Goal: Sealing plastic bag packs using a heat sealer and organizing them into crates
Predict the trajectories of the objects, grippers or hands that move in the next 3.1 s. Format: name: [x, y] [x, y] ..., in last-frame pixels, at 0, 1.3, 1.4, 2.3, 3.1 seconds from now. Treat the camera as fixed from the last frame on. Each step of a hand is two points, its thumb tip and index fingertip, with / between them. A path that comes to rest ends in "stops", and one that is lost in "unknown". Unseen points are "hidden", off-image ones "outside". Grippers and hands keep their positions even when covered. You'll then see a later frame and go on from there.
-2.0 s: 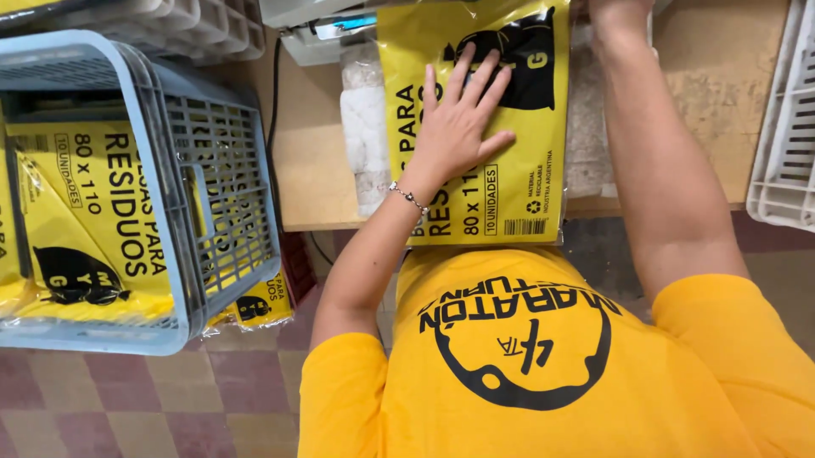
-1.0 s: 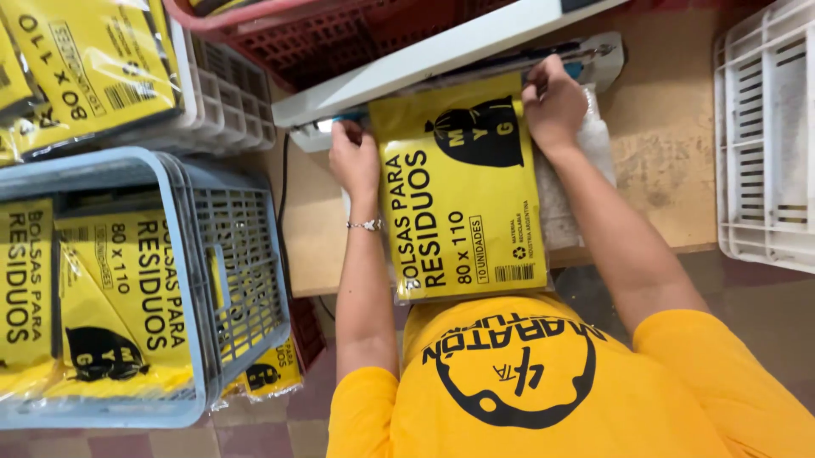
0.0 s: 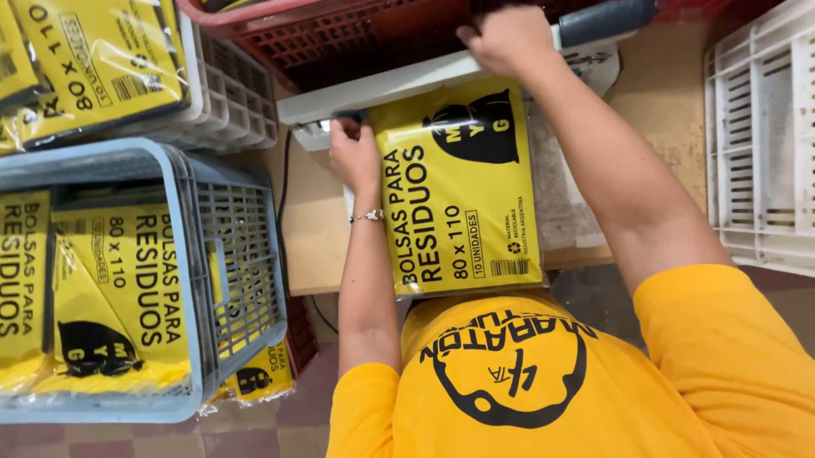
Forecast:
white heat sealer arm with gray handle: [465, 66] [460, 79] [460, 80] [460, 87] [464, 62]
left hand: [364, 126]/[360, 131] [396, 287]/[393, 295] [397, 265]/[393, 271] [416, 171]/[392, 173] [407, 174]/[387, 170]
right hand: [456, 30]/[480, 35] [494, 63]/[511, 72] unknown

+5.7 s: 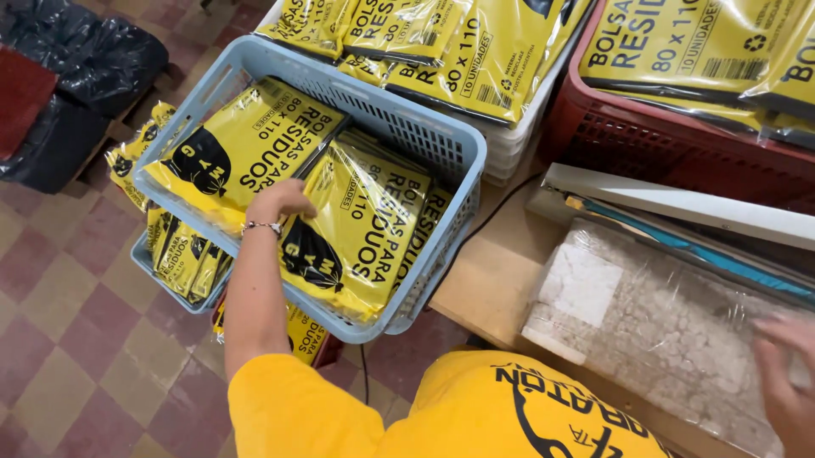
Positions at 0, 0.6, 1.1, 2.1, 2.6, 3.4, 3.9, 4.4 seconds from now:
yellow pack of garbage bags: [354, 226] [420, 178] [625, 314] [624, 334] [631, 336] [622, 329] [639, 331] [624, 330]
white heat sealer arm with gray handle: [719, 210] [719, 210] [719, 210] [719, 210] [719, 210] [719, 210] [719, 210] [701, 233]
left hand: [314, 219]/[305, 194] [534, 261]/[531, 268] [556, 269]/[560, 250] [697, 358]/[715, 341] [707, 380]/[736, 347] [583, 227]/[581, 226] [586, 219]/[576, 218] [583, 219]/[575, 216]

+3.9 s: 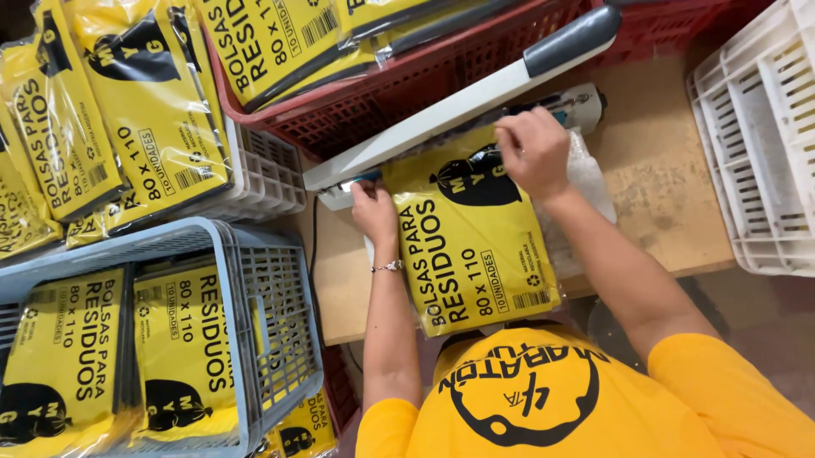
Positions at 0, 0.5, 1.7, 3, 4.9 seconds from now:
white heat sealer arm with gray handle: [465, 104] [454, 127] [463, 136] [455, 130] [467, 96]
left hand: [379, 181]/[372, 185] [378, 182]/[371, 185] [408, 204]/[384, 201] [430, 222]/[386, 207] [259, 293]/[256, 288]
right hand: [496, 123]/[497, 126] [446, 99]/[465, 96] [440, 121]/[470, 112] [436, 111]/[460, 108] unknown

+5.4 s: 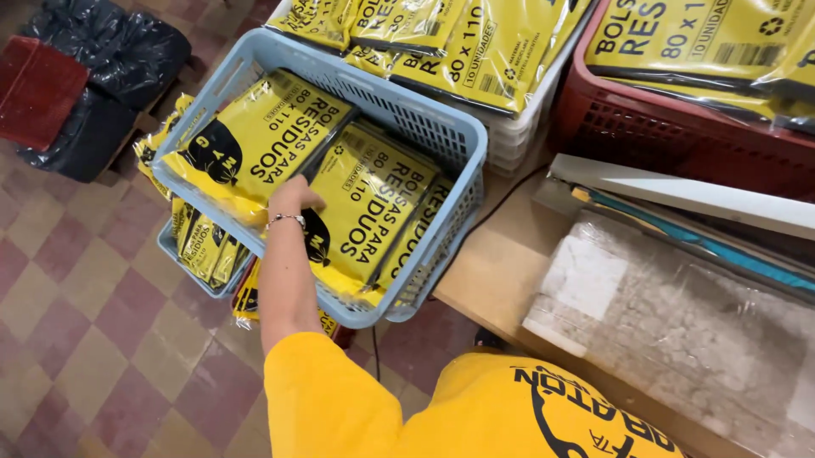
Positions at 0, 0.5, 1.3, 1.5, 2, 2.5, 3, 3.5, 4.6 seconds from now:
yellow pack of garbage bags: [363, 214] [367, 223] [572, 256] [646, 264] [669, 356] [636, 333] [628, 326] [633, 332] [641, 339]
white heat sealer arm with gray handle: [726, 204] [726, 204] [726, 204] [726, 204] [726, 204] [726, 204] [726, 204] [764, 225] [686, 237]
left hand: [323, 212]/[306, 197] [336, 234]/[313, 235] [518, 362]/[552, 383] [547, 321]/[476, 240] [615, 284]/[625, 286] [595, 238]/[590, 240] [587, 224]/[582, 220] [585, 225]/[584, 225] [607, 233]/[595, 234]

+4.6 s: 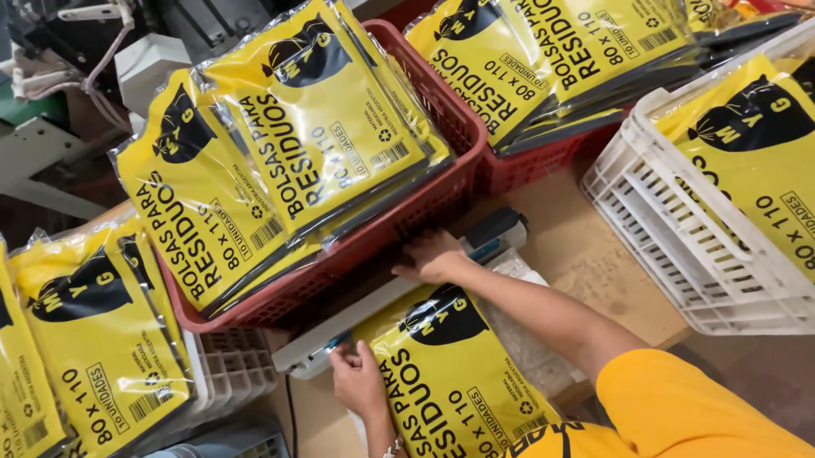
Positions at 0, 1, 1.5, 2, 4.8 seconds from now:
white heat sealer arm with gray handle: [401, 286] [399, 288] [401, 277] [411, 256] [411, 256]
left hand: [360, 346]/[357, 353] [389, 356]/[356, 356] [393, 360]/[354, 359] [401, 363]/[385, 360] outside
right hand: [393, 269]/[410, 255] [391, 271]/[409, 258] [385, 260]/[399, 248] [469, 321]/[471, 287] [449, 358]/[423, 330]

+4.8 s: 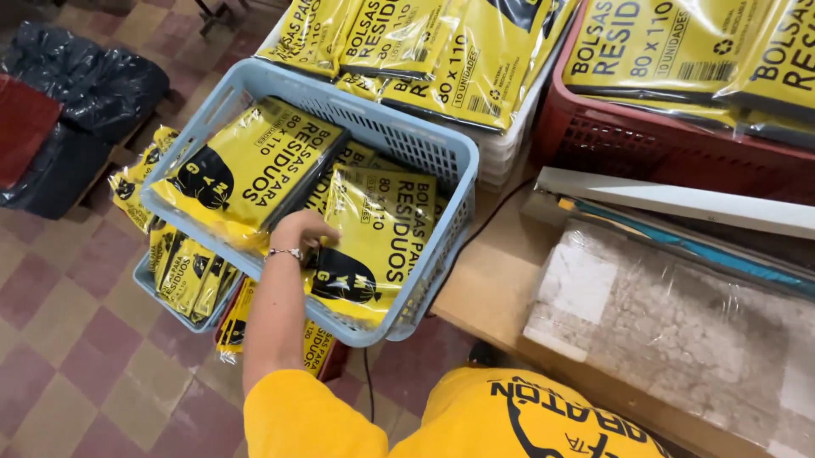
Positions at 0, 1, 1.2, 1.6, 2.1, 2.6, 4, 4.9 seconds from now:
yellow pack of garbage bags: [372, 242] [613, 254] [638, 293] [659, 346] [632, 333] [629, 327] [626, 332] [631, 337]
white heat sealer arm with gray handle: [713, 206] [713, 206] [713, 206] [713, 206] [713, 206] [713, 206] [766, 227] [684, 239]
left hand: [335, 246]/[322, 239] [528, 299]/[427, 252] [557, 269]/[550, 239] [600, 264]/[601, 270] [592, 233]/[593, 235] [571, 237]/[572, 236] [572, 231]/[564, 227] [577, 233]/[569, 231]
right hand: [749, 313]/[757, 273] [645, 300]/[653, 281] [677, 335]/[672, 324] [756, 319]/[735, 326] [738, 308]/[736, 301] [734, 292]/[738, 286] [779, 229]/[777, 227] [694, 213]/[698, 225]

